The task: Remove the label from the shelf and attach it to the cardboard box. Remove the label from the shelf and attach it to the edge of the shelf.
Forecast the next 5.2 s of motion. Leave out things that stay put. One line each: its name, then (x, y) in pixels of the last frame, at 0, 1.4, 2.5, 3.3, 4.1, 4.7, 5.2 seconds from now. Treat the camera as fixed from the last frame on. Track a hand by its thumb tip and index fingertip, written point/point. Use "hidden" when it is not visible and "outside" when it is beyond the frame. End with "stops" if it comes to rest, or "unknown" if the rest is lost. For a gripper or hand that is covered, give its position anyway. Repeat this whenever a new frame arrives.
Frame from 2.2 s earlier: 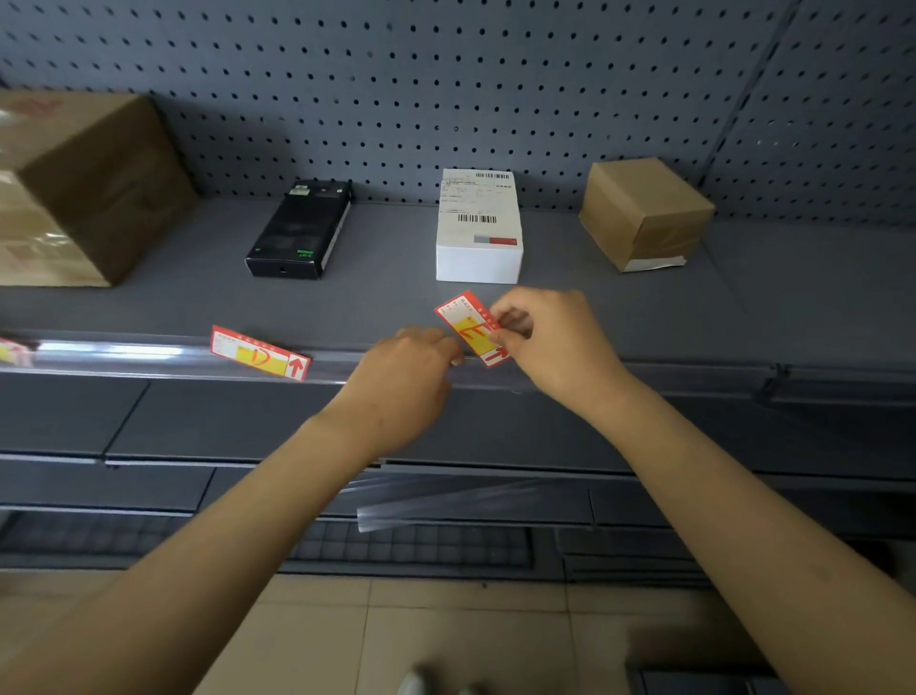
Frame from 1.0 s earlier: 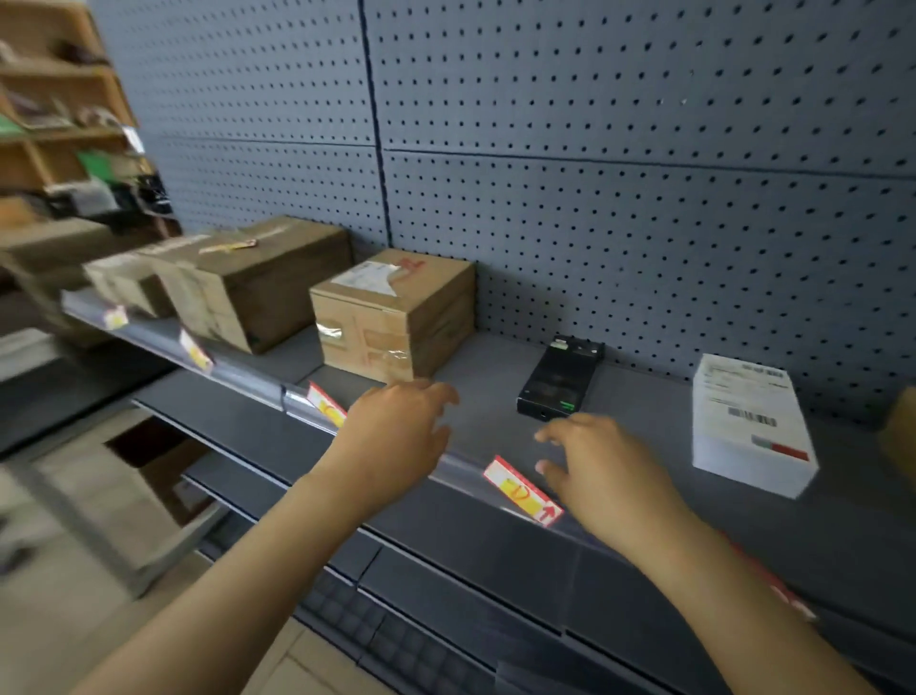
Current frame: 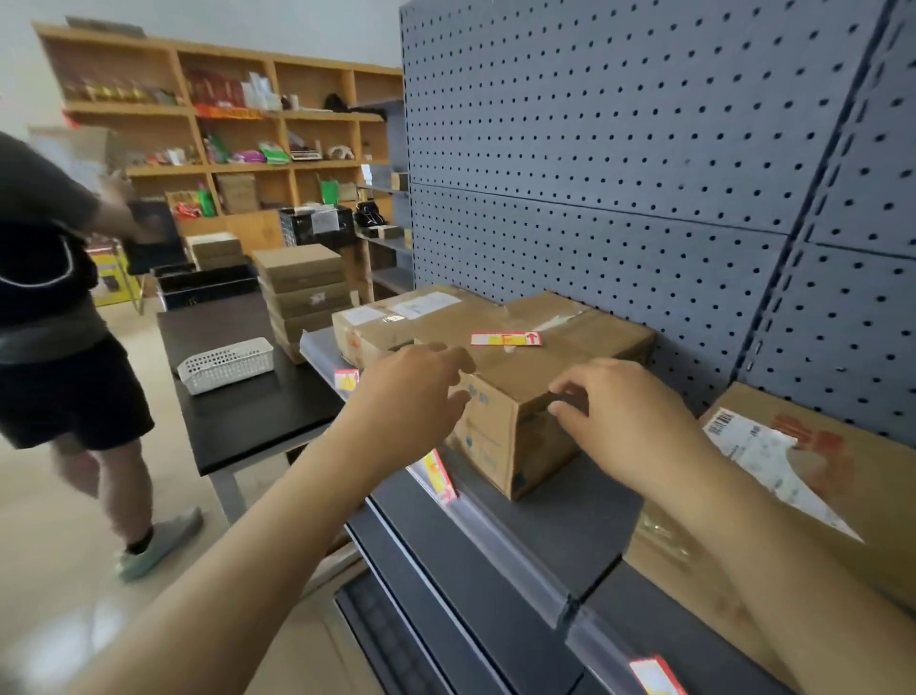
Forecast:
left hand: (469, 384)/(480, 361) (479, 292)/(491, 286) unknown
right hand: (549, 395)/(548, 382) (523, 308)/(512, 307) unknown

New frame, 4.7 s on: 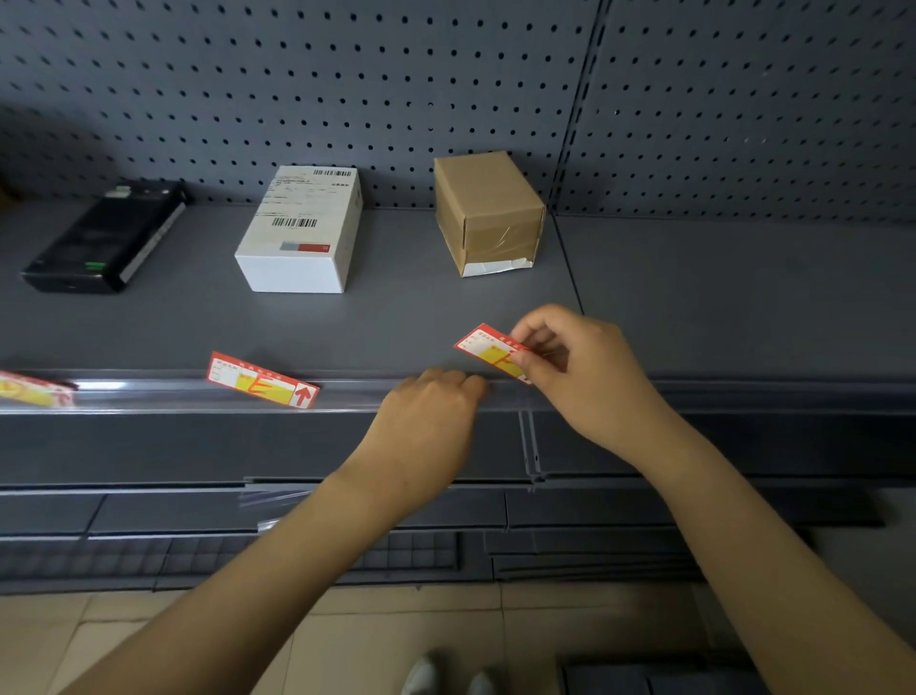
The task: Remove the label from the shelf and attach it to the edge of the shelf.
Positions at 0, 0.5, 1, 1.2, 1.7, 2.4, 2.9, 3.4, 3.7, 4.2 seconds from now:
red and yellow label marked F: (497, 353) (485, 376) (495, 384) (487, 389) (486, 395) stops
left hand: (445, 433)/(476, 406) (456, 407)/(492, 381) (474, 355)/(483, 354) (457, 364)/(469, 365) (439, 392)/(457, 391) (417, 431)/(450, 405) (402, 421)/(423, 411) (417, 419)/(435, 414) (418, 422)/(439, 411) (220, 380)/(231, 352)
right hand: (515, 354)/(507, 342) (497, 381)/(492, 358) (520, 401)/(528, 382) (520, 404)/(523, 388) (531, 393)/(525, 395) (521, 403)/(515, 394) (564, 379)/(556, 369) (529, 402)/(528, 401) (527, 400)/(524, 400) (315, 405)/(312, 388)

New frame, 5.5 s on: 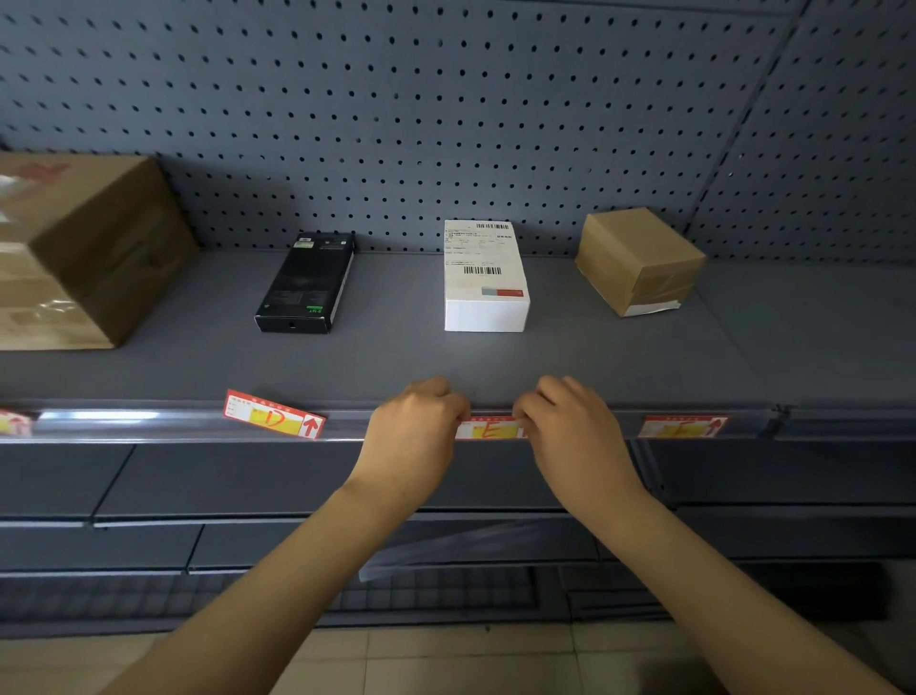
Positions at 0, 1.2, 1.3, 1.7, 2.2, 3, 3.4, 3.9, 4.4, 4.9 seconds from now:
red and yellow label marked D: (273, 414) (291, 414) (292, 414) (300, 413) (307, 419) (296, 426) (289, 426) (317, 428) stops
red and yellow label marked C: (13, 423) (13, 423) (13, 423) (13, 423) (13, 423) (13, 423) (13, 423) (13, 423) (45, 412) (40, 425)
left hand: (450, 425)/(460, 422) (204, 419)/(232, 390) (174, 418)/(209, 393) (179, 398)/(213, 378) (203, 443)/(188, 430) (190, 463)/(186, 449) (171, 463)/(179, 448) outside/(8, 402) outside outside
right hand: (540, 436)/(528, 434) (323, 415)/(316, 403) (301, 415)/(299, 404) (279, 412)/(280, 401) (293, 425)/(286, 422) (282, 424)/(276, 428) (272, 424)/(255, 420) (85, 421)/(73, 421) outside outside

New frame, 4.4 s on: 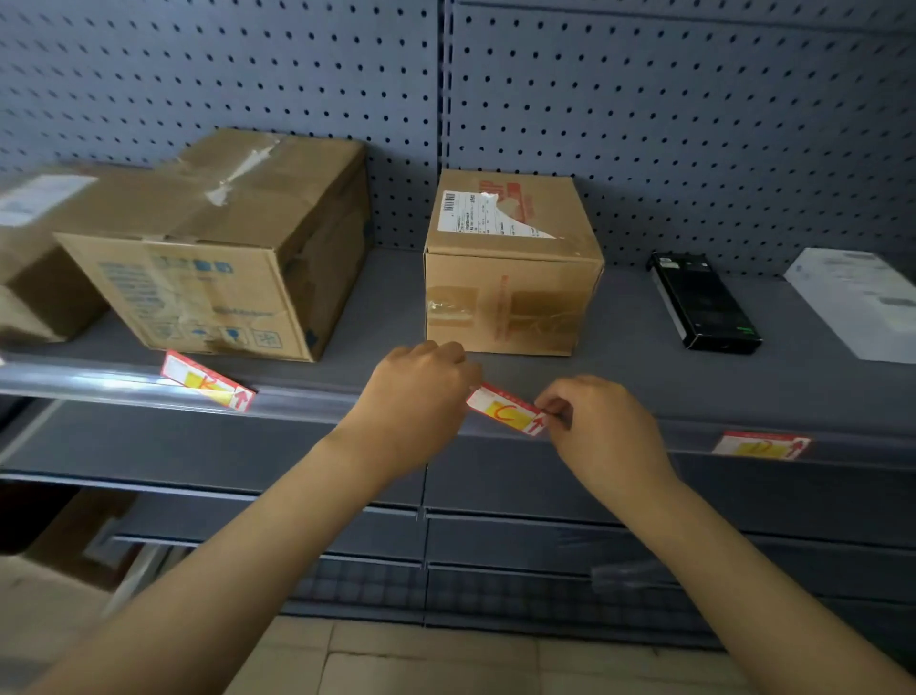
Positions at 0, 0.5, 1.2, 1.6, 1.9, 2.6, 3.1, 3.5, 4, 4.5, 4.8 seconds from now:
red and yellow label marked C: (505, 410) (498, 421) (493, 427) (466, 421) (513, 426) (513, 426) (513, 426) (513, 426) (513, 426) (513, 426) hidden
red and yellow label marked B: (208, 381) (208, 381) (208, 381) (208, 381) (208, 381) (224, 383) (237, 390) (239, 391) (239, 400) (264, 403) (264, 403)
left hand: (445, 410)/(460, 400) (434, 429)/(451, 423) (423, 455)/(443, 441) (369, 456)/(386, 444) (274, 400)/(283, 389) (106, 367)/(137, 352) (149, 360)/(168, 360) (149, 365)/(169, 367) (154, 378)/(179, 380) outside outside
right hand: (549, 414)/(536, 403) (538, 411)/(525, 414) (544, 420)/(521, 417) (485, 405)/(463, 400) (364, 394)/(341, 385) (215, 387)/(211, 379) (218, 377)/(214, 367) (217, 381)/(210, 379) (220, 384)/(214, 386) (52, 374)/(51, 374) outside

